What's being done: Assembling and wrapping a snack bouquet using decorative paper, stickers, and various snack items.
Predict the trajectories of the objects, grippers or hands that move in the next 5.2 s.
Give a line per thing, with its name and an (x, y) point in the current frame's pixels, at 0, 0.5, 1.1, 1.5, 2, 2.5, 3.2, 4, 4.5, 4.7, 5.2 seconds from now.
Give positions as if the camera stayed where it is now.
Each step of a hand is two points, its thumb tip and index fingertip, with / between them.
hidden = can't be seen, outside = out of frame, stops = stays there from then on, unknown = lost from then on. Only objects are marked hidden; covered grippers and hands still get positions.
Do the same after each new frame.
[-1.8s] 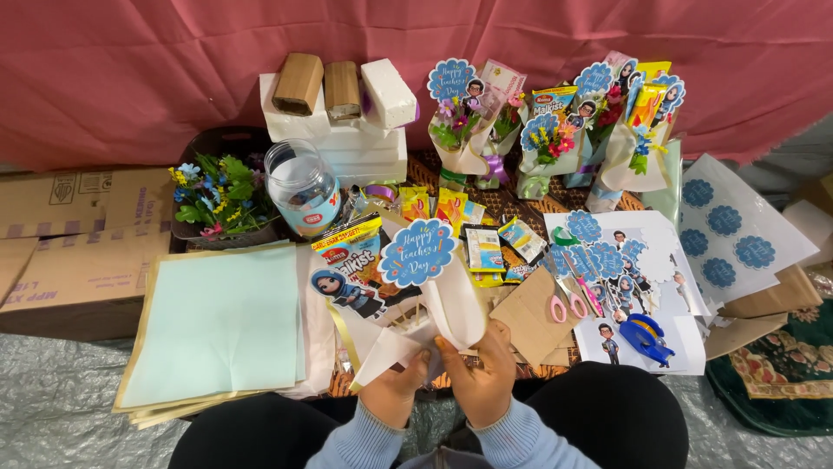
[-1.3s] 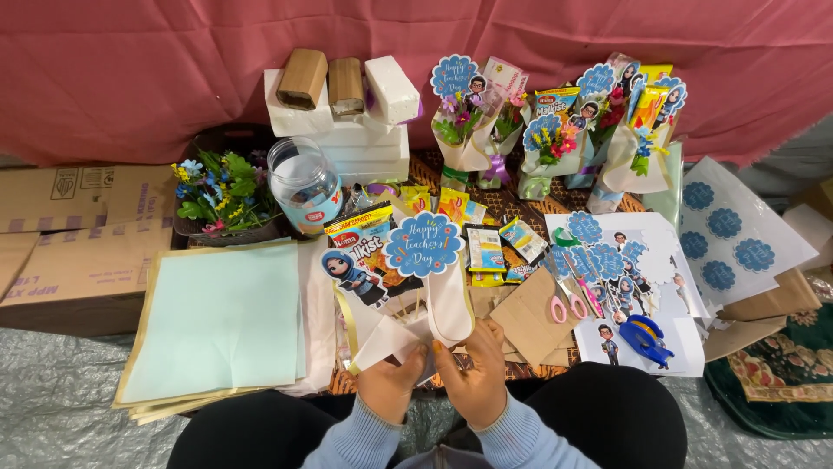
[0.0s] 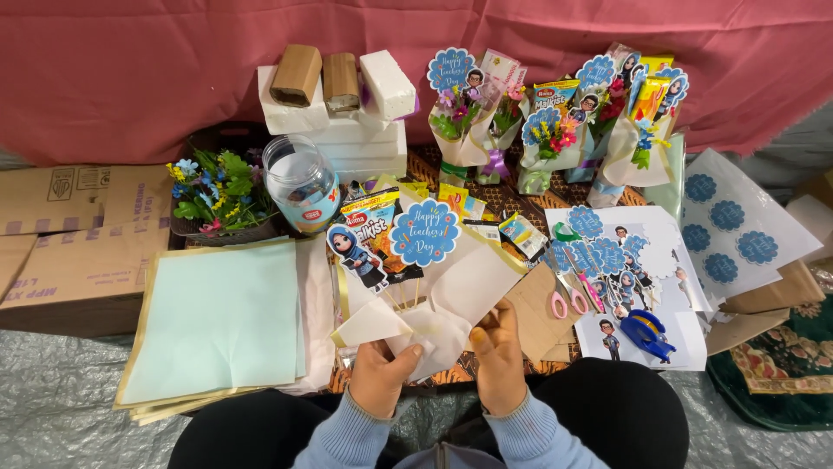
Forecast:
snack bouquet in white gold-edged paper with Malkist packet and blue topper: (414, 279) (404, 279) (386, 278) (389, 278) (432, 289) (415, 283) (404, 294) (395, 298) (407, 310) (417, 312) (397, 300)
left hand: (414, 354)/(412, 327) (409, 358)/(402, 331) (418, 350)/(402, 325) (419, 356)/(412, 333) (430, 368)/(429, 342) (419, 357)/(417, 341) (428, 356)/(419, 343) (429, 362)/(429, 349) (426, 369)/(436, 347) (423, 378)/(434, 353) (424, 361)/(422, 344)
right hand: (475, 331)/(483, 291) (467, 371)/(451, 328) (428, 356)/(428, 343) (424, 366)/(423, 348) (463, 323)/(477, 325) (462, 350)/(457, 319) (453, 353)/(452, 350) (435, 358)/(447, 346) (462, 356)/(486, 312) (513, 323)/(513, 304) (448, 351)/(454, 334)

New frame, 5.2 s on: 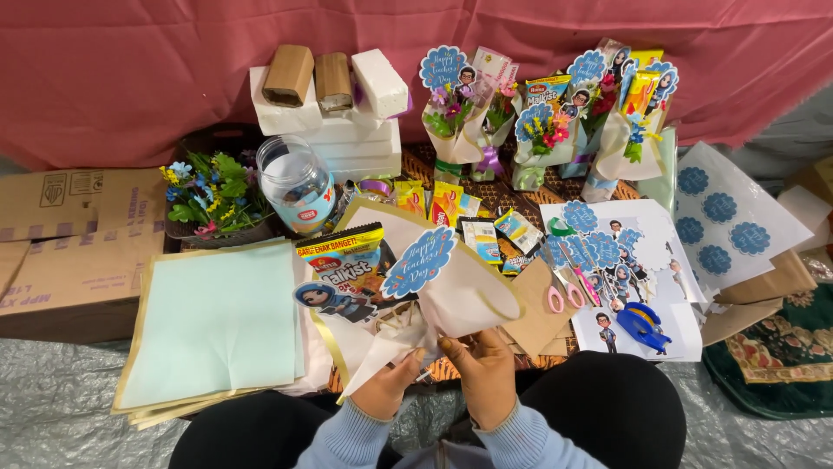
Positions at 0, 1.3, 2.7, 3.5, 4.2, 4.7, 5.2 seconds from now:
snack bouquet in white gold-edged paper with Malkist packet and blue topper: (393, 297) (408, 283) (418, 287) (408, 286) (415, 289) (425, 307) (415, 349)
left hand: (421, 356)/(418, 339) (417, 352)/(414, 338) (421, 352)/(407, 326) (417, 356)/(418, 343) (421, 363)/(415, 335) (422, 377)/(417, 343) (410, 384)/(416, 349)
right hand: (444, 346)/(450, 330) (441, 346)/(442, 361) (440, 347)/(439, 357) (456, 344)/(457, 308) (463, 331)/(464, 325) (494, 318)/(493, 299) (487, 347)/(480, 346)

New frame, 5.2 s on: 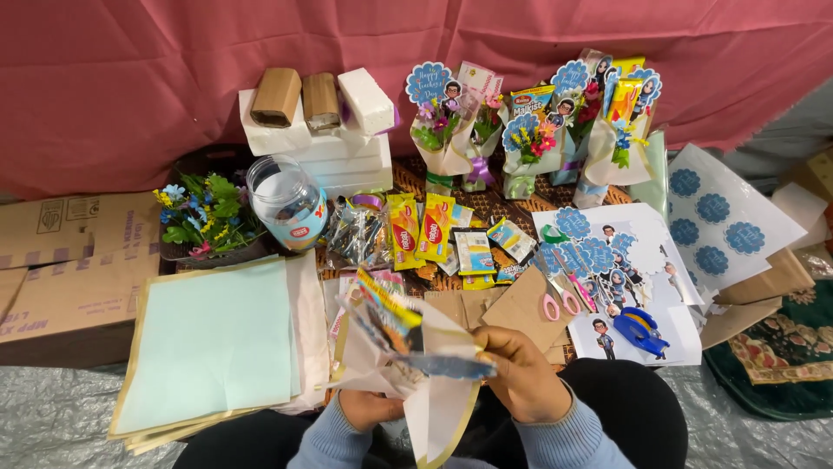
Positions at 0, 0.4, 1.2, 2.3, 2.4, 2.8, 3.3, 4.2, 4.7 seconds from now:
snack bouquet in white gold-edged paper with Malkist packet and blue topper: (407, 362) (411, 434) (444, 395) (402, 302) (399, 302) (411, 314) (428, 313) (396, 308) (401, 312)
left hand: (405, 398)/(411, 363) (394, 397)/(395, 385) (401, 419)/(404, 381) (423, 367)/(412, 343) (424, 368)/(412, 347) (423, 382)/(419, 356) (421, 386)/(413, 348) (421, 371)/(411, 349) (425, 370)/(420, 357)
right hand: (477, 358)/(470, 357) (473, 435)/(479, 416) (517, 349)/(522, 361) (431, 360)/(440, 327) (438, 358)/(441, 331) (499, 333)/(464, 309) (495, 319)/(498, 316) (440, 341)/(446, 323) (451, 342)/(459, 320)

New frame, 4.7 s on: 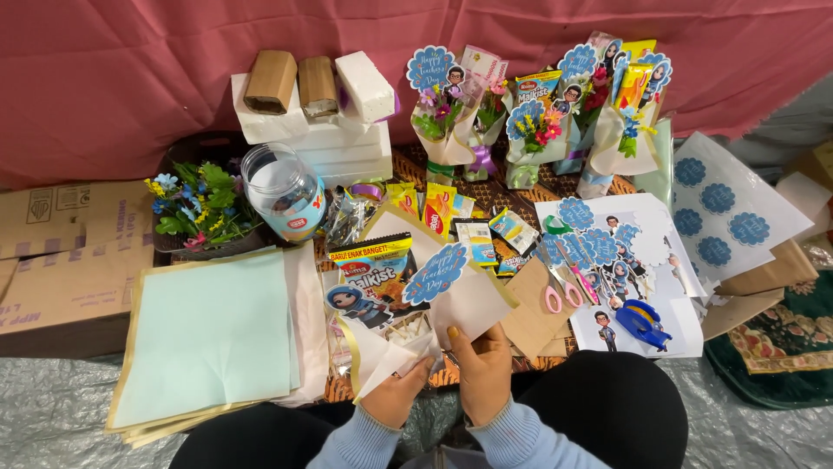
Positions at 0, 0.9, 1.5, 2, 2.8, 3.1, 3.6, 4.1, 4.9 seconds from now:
snack bouquet in white gold-edged paper with Malkist packet and blue topper: (404, 305) (425, 309) (392, 306) (393, 305) (421, 309) (414, 310) (395, 303) (410, 296) (409, 297)
left hand: (428, 364)/(423, 351) (438, 380)/(438, 360) (429, 363)/(422, 349) (429, 371)/(417, 349) (439, 386)/(441, 376) (440, 373)/(436, 351) (431, 372)/(415, 340) (433, 372)/(417, 341) (426, 370)/(414, 341)
right hand: (455, 336)/(463, 314) (475, 318)/(490, 295) (447, 341)/(454, 331) (468, 329)/(485, 301) (484, 306)/(499, 291) (463, 336)/(481, 313) (444, 356)/(454, 344) (444, 351)/(450, 347) (450, 360)/(443, 344)

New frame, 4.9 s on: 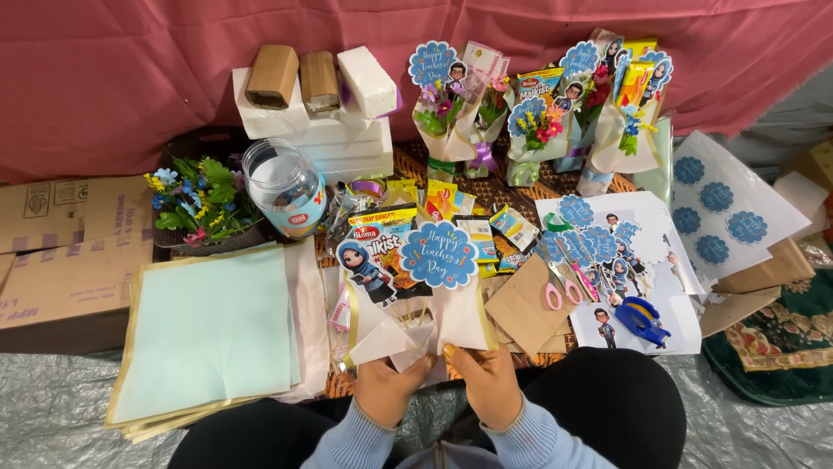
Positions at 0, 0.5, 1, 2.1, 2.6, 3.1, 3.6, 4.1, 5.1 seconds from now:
snack bouquet in white gold-edged paper with Malkist packet and blue topper: (410, 292) (410, 293) (410, 292) (411, 291) (407, 296) (430, 306) (394, 287) (432, 335) (426, 294)
left hand: (426, 364)/(415, 336) (425, 364)/(417, 337) (427, 365)/(420, 338) (424, 363)/(417, 335) (420, 360)/(412, 373) (419, 361)/(403, 322) (408, 352)/(394, 325) (410, 403)/(421, 367) (425, 354)/(412, 335)
right hand: (451, 355)/(444, 340) (449, 360)/(441, 345) (446, 345)/(448, 333) (445, 351)/(443, 338) (453, 343)/(448, 357) (488, 332)/(493, 346) (478, 332)/(476, 308) (473, 363)/(474, 359) (454, 347)/(466, 318)

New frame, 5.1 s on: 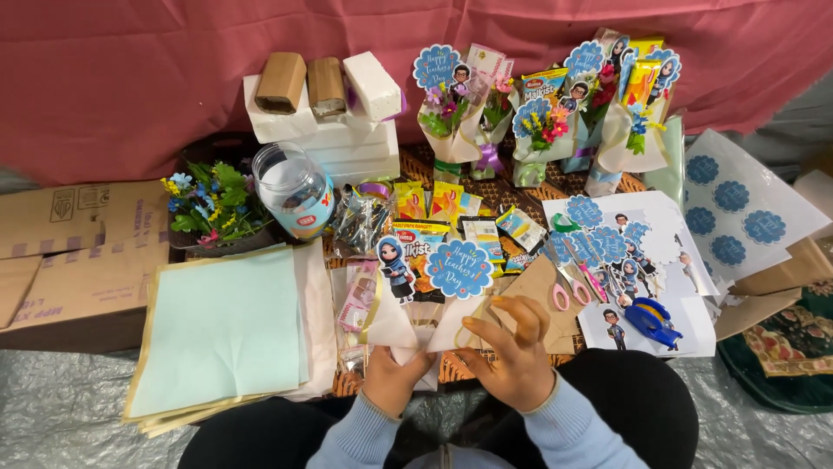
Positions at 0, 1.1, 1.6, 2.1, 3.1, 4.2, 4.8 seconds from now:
snack bouquet in white gold-edged paper with Malkist packet and blue topper: (429, 297) (413, 304) (412, 306) (415, 308) (429, 326) (387, 311) (410, 335)
left hand: (429, 357)/(416, 339) (425, 359)/(419, 340) (429, 361)/(420, 338) (428, 357)/(420, 342) (418, 375)/(412, 345) (405, 355)/(393, 335) (426, 383)/(416, 360)
right hand: (456, 349)/(467, 320) (437, 352)/(437, 354) (445, 350)/(447, 354) (454, 347)/(448, 336) (500, 328)/(492, 332) (443, 387)/(431, 319) (476, 342)/(470, 343)

